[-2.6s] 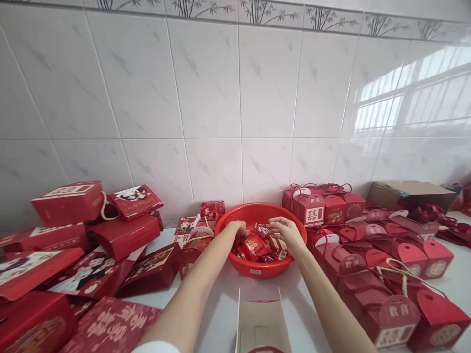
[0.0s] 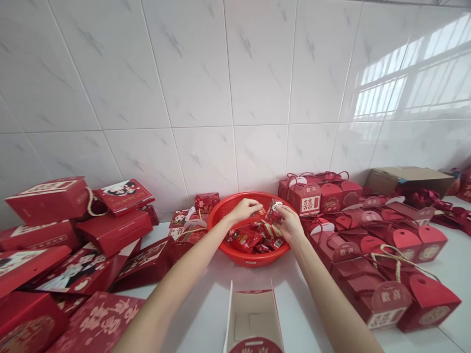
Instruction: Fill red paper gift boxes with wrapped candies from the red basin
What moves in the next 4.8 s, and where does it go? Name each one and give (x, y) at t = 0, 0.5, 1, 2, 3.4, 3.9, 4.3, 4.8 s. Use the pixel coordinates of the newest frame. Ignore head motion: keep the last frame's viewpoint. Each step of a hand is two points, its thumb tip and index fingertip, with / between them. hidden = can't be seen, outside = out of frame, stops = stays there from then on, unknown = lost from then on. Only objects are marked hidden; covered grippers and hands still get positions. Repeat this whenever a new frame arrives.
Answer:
red gable-top gift box: (254, 322) (254, 322) (254, 322) (254, 322) (238, 319) (232, 335) (217, 349) (219, 344)
handful of wrapped candies: (274, 211) (277, 211) (276, 212) (251, 217) hidden hidden hidden hidden
right hand: (273, 205)/(278, 206) (275, 205)/(281, 206) (275, 206)/(279, 205) (251, 219)/(250, 216) (261, 292)/(249, 277) (256, 300)/(251, 302) (242, 296)/(235, 298) (247, 293)/(253, 298)

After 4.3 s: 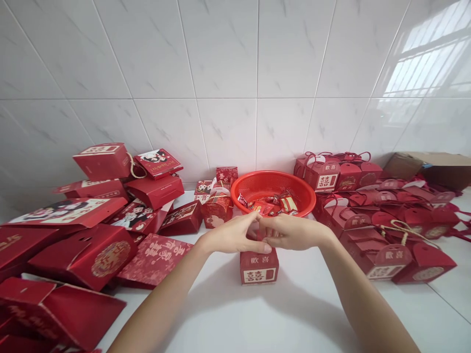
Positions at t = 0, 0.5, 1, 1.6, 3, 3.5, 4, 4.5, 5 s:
red gable-top gift box: (259, 262) (259, 261) (257, 274) (260, 272) (450, 237) (446, 253) stops
left hand: (271, 252)/(267, 232) (257, 251)/(254, 245) (248, 257)/(249, 256) (252, 251)/(245, 254) (246, 251)/(248, 239) (254, 260)/(255, 249) (257, 262)/(262, 253) (207, 189)/(206, 186) (198, 219)/(201, 213)
right hand: (267, 241)/(261, 242) (271, 240)/(275, 243) (243, 267)/(256, 247) (252, 263)/(257, 241) (430, 221)/(450, 222) (367, 263)/(435, 264) unknown

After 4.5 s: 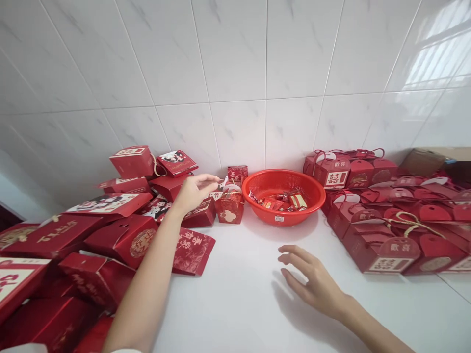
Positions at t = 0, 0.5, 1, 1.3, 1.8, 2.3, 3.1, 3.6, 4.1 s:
red floral gift box with gold characters: (191, 251) (191, 251) (196, 252) (197, 254) (266, 263) (256, 245) stops
left hand: (222, 184)/(220, 182) (213, 211)/(215, 207) (206, 247)/(214, 237) (208, 248)/(213, 248) (276, 231)/(271, 230) (268, 228)/(270, 219) (271, 208)/(273, 212) (268, 215)/(274, 203) (276, 213)/(286, 203)
right hand: (288, 268)/(282, 265) (291, 270)/(284, 275) (292, 271)/(286, 276) (292, 270)/(286, 275) (270, 269)/(270, 228) (262, 243)/(266, 240) (290, 214)/(285, 212) (285, 191)/(287, 191) unknown

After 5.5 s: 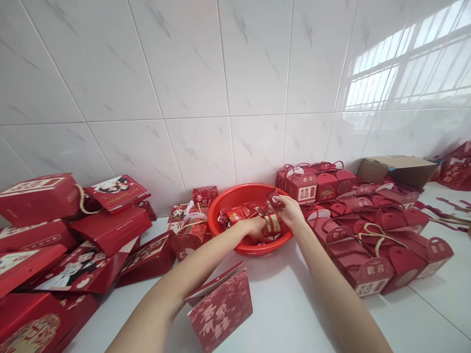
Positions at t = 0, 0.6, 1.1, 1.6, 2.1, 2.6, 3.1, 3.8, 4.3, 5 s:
red floral gift box with gold characters: (221, 308) (221, 308) (221, 308) (221, 308) (221, 308) (221, 308) (221, 308) (222, 305) (235, 285) (234, 286)
handful of wrapped candies: (274, 202) (273, 202) (271, 203) (271, 201) (269, 201) (270, 202) (262, 198) (256, 211) (246, 240) (230, 245)
right hand: (273, 197)/(279, 198) (272, 197)/(274, 196) (269, 197)/(271, 195) (269, 197)/(273, 195) (268, 197)/(272, 196) (267, 198)/(271, 197) (262, 194)/(265, 193) (254, 212)/(259, 206) (245, 248)/(247, 239) (226, 250)/(225, 247)

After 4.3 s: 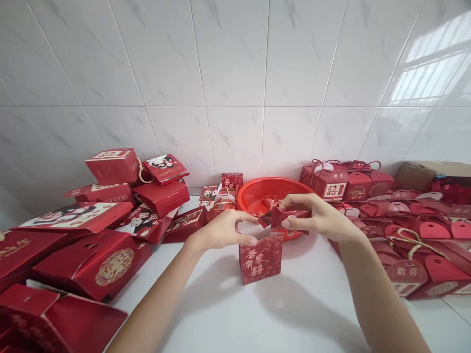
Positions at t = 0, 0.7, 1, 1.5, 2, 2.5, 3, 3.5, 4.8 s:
red floral gift box with gold characters: (261, 257) (260, 257) (260, 258) (261, 257) (258, 251) (254, 253) (256, 251) (284, 205) hidden
handful of wrapped candies: (281, 217) (265, 220) (265, 221) (257, 223) hidden hidden hidden hidden hidden
left hand: (257, 243)/(266, 226) (259, 245)/(262, 232) (258, 246)/(262, 233) (258, 246)/(261, 231) (250, 229)/(264, 214) (250, 228)/(261, 230) (254, 231)/(262, 217) (252, 213)/(256, 207) (255, 234)/(264, 220)
right hand: (282, 223)/(281, 216) (262, 223)/(260, 221) (263, 225)/(264, 224) (257, 224)/(257, 221) (271, 214)/(269, 212) (267, 228)/(270, 235) (266, 228)/(271, 235) (309, 185)/(308, 191) unknown

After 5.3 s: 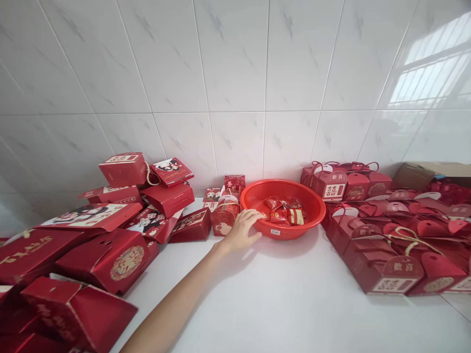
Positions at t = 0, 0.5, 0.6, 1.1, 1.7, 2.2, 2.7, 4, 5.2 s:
red gift box with cartoon bride and groom: (171, 172) (171, 172) (171, 172) (171, 169) (239, 284) (289, 289) (291, 282) stops
red plastic basin: (283, 208) (283, 208) (283, 208) (283, 208) (283, 208) (283, 208) (283, 208) (278, 206) (272, 189)
left hand: (260, 234)/(266, 220) (208, 168)/(211, 169) (202, 167)/(205, 170) (192, 163)/(199, 164) (262, 220)/(252, 233) (275, 251)/(275, 256) (271, 234)/(272, 242) (269, 230)/(268, 213) (267, 217)/(269, 208)

